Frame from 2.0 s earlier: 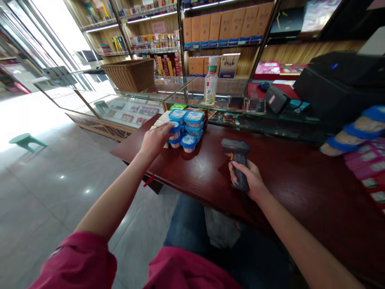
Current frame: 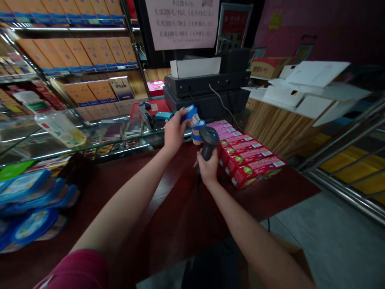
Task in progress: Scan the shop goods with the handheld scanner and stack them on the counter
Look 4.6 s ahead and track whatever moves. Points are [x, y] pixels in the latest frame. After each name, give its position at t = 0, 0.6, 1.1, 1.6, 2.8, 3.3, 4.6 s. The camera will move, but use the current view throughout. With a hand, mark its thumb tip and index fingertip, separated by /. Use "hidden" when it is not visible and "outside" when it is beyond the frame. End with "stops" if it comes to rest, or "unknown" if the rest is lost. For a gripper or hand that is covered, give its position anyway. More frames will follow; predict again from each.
black handheld barcode scanner: [208, 142] [156, 183] [151, 185] [104, 195] [220, 144] [215, 142] [134, 186]
round snack cup with blue lid: [191, 116] [129, 172] [119, 172] [17, 217] [22, 220] stops
round snack cup with blue lid: [198, 128] [198, 128] [198, 128] [198, 128] [198, 128] [194, 125] [112, 168]
left hand: [186, 120]/[188, 112] [121, 178]/[119, 167] [109, 182]/[107, 169] outside/[8, 217] [189, 139]/[193, 123] [190, 130]/[195, 119] [107, 177]/[104, 162]
right hand: [195, 150]/[203, 144] [151, 201]/[157, 195] [143, 203]/[151, 190] [85, 205]/[106, 193] [204, 151]/[209, 146] [202, 151]/[208, 144] [127, 204]/[132, 190]

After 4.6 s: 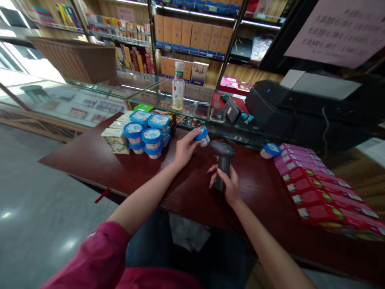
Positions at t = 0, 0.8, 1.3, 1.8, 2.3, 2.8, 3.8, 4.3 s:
black handheld barcode scanner: [223, 159] [187, 154] [239, 152] [289, 159] [282, 155] [228, 148] [226, 152] [223, 155]
round snack cup with blue lid: [203, 136] [131, 120] stops
round snack cup with blue lid: [270, 151] [270, 151] [270, 151] [270, 151] [256, 149] [199, 139] [204, 139] [155, 115]
left hand: [198, 141]/[203, 130] [128, 125]/[139, 115] [166, 124]/[175, 109] [263, 156]/[274, 145] [252, 151]/[258, 144] [199, 142]/[197, 134] [200, 142]/[205, 132] [148, 120]/[159, 109]
right hand: [217, 168]/[216, 161] [180, 164]/[183, 161] [228, 156]/[233, 156] [270, 162]/[285, 158] [268, 159]/[278, 155] [226, 156]/[221, 152] [224, 156]/[219, 155] [220, 158]/[216, 155]

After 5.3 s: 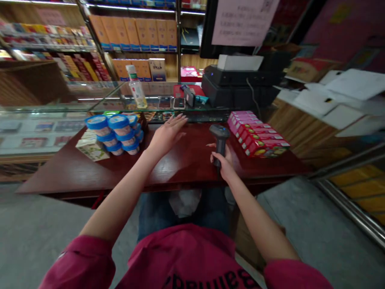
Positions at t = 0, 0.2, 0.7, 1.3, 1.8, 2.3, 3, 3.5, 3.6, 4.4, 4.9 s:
black handheld barcode scanner: [220, 140] [261, 156] [296, 180] [198, 133] [193, 135] [194, 127] [193, 127] [200, 126] [207, 124] [289, 160] [215, 132]
red snack box: [268, 149] [268, 149] [270, 150] [175, 129] [174, 129] [172, 124] [160, 119] [160, 119] [162, 118] [158, 115] [158, 115]
red snack box: [264, 139] [264, 139] [264, 139] [264, 139] [264, 139] [264, 139] [264, 139] [264, 139] [264, 139] [265, 140] [190, 126]
left hand: [182, 134]/[189, 120] [232, 147]/[244, 134] [253, 152]/[264, 144] [165, 134]/[171, 125] [163, 133]/[168, 124] [164, 126]/[169, 117] [155, 123]/[160, 113] [157, 123]/[160, 112] [161, 121]/[162, 111] [248, 144]/[258, 137] [176, 133]/[185, 123]
right hand: [213, 152]/[216, 146] [246, 167]/[252, 162] [279, 184]/[286, 180] [194, 136]/[196, 135] [189, 141]/[191, 139] [191, 130]/[192, 130] [190, 132]/[191, 131] [196, 129]/[197, 128] [202, 128]/[204, 128] [273, 161]/[282, 159] [210, 136]/[212, 136]

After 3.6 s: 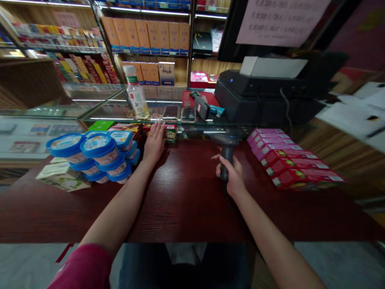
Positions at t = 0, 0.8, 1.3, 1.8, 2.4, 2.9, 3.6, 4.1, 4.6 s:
black handheld barcode scanner: [226, 150] [382, 239] [239, 166] [206, 158] [206, 159] [205, 158] [266, 158] [365, 216] [261, 169]
red snack box: [308, 179] [311, 178] [201, 148] [178, 143] [169, 143] [163, 139] [159, 135] stops
red snack box: [298, 165] [298, 165] [298, 165] [298, 165] [298, 165] [298, 165] [298, 165] [301, 166] [216, 151]
left hand: [163, 138]/[165, 124] [287, 185]/[302, 176] [182, 157]/[195, 146] [160, 153]/[172, 142] [154, 150]/[163, 134] [159, 146]/[167, 134] [210, 160]/[224, 147] [289, 174]/[298, 163] [199, 158]/[213, 147]
right hand: [219, 156]/[220, 154] [347, 234]/[360, 230] [233, 173]/[234, 170] [204, 171]/[202, 162] [203, 170]/[202, 162] [203, 169]/[201, 161] [255, 166]/[256, 161] [348, 220]/[346, 211] [255, 181]/[252, 176]

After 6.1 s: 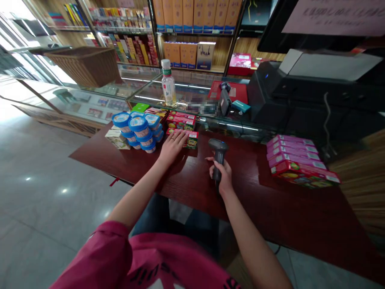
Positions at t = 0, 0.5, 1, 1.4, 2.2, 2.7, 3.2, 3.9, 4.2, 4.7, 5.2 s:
black handheld barcode scanner: [219, 154] [216, 154] [255, 173] [302, 208] [280, 190] [218, 173] [222, 175] [220, 174] [228, 175] [311, 198] [326, 204]
red snack box: [185, 139] [180, 131] [177, 126] stops
red snack box: [304, 174] [304, 174] [304, 174] [306, 173] [241, 165] [201, 147] [191, 147] [179, 138] [179, 136] [175, 133] [175, 133]
pink snack box: [296, 160] [296, 160] [296, 160] [296, 160] [296, 160] [296, 160] [296, 160] [296, 160] [296, 160] [296, 160] [303, 174]
left hand: [182, 144]/[190, 134] [175, 133]/[183, 126] [207, 152]/[222, 145] [275, 177]/[298, 166] [221, 164]/[235, 158] [184, 152]/[194, 144] [175, 148]/[184, 141] [175, 143]/[183, 136] [172, 140]/[180, 133] [247, 166]/[266, 157] [277, 169]/[290, 166]
right hand: [214, 161]/[214, 157] [212, 162]/[212, 157] [236, 179]/[250, 175] [276, 201]/[290, 204] [258, 194]/[267, 191] [209, 187]/[214, 181] [212, 185]/[215, 181] [211, 184]/[214, 178] [218, 183]/[219, 178] [286, 193]/[298, 185] [287, 194]/[313, 197]

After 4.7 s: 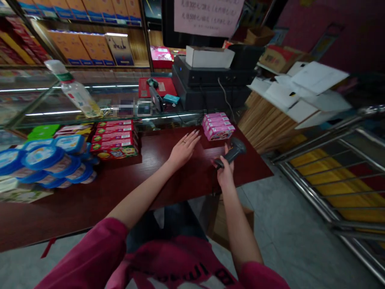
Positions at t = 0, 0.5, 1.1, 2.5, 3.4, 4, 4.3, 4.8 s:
black handheld barcode scanner: [232, 153] [240, 152] [188, 153] [192, 155] [152, 156] [215, 145] [233, 147] [234, 146]
pink snack box: [221, 132] [226, 139] [168, 141] [170, 148] [117, 159] stops
pink snack box: [218, 124] [218, 124] [218, 124] [218, 124] [218, 124] [218, 124] [218, 124] [223, 133]
left hand: [192, 149]/[201, 137] [212, 142]/[218, 136] [156, 149]/[162, 140] [172, 151]/[176, 141] [113, 165]/[122, 150] [155, 157]/[166, 141] [203, 141]/[209, 127] [212, 135]/[217, 129]
right hand: [220, 157]/[225, 147] [221, 157]/[234, 150] [183, 170]/[190, 159] [184, 168]/[190, 164] [148, 170]/[153, 167] [204, 157]/[211, 153] [222, 152]/[227, 152] [223, 152]/[227, 151]

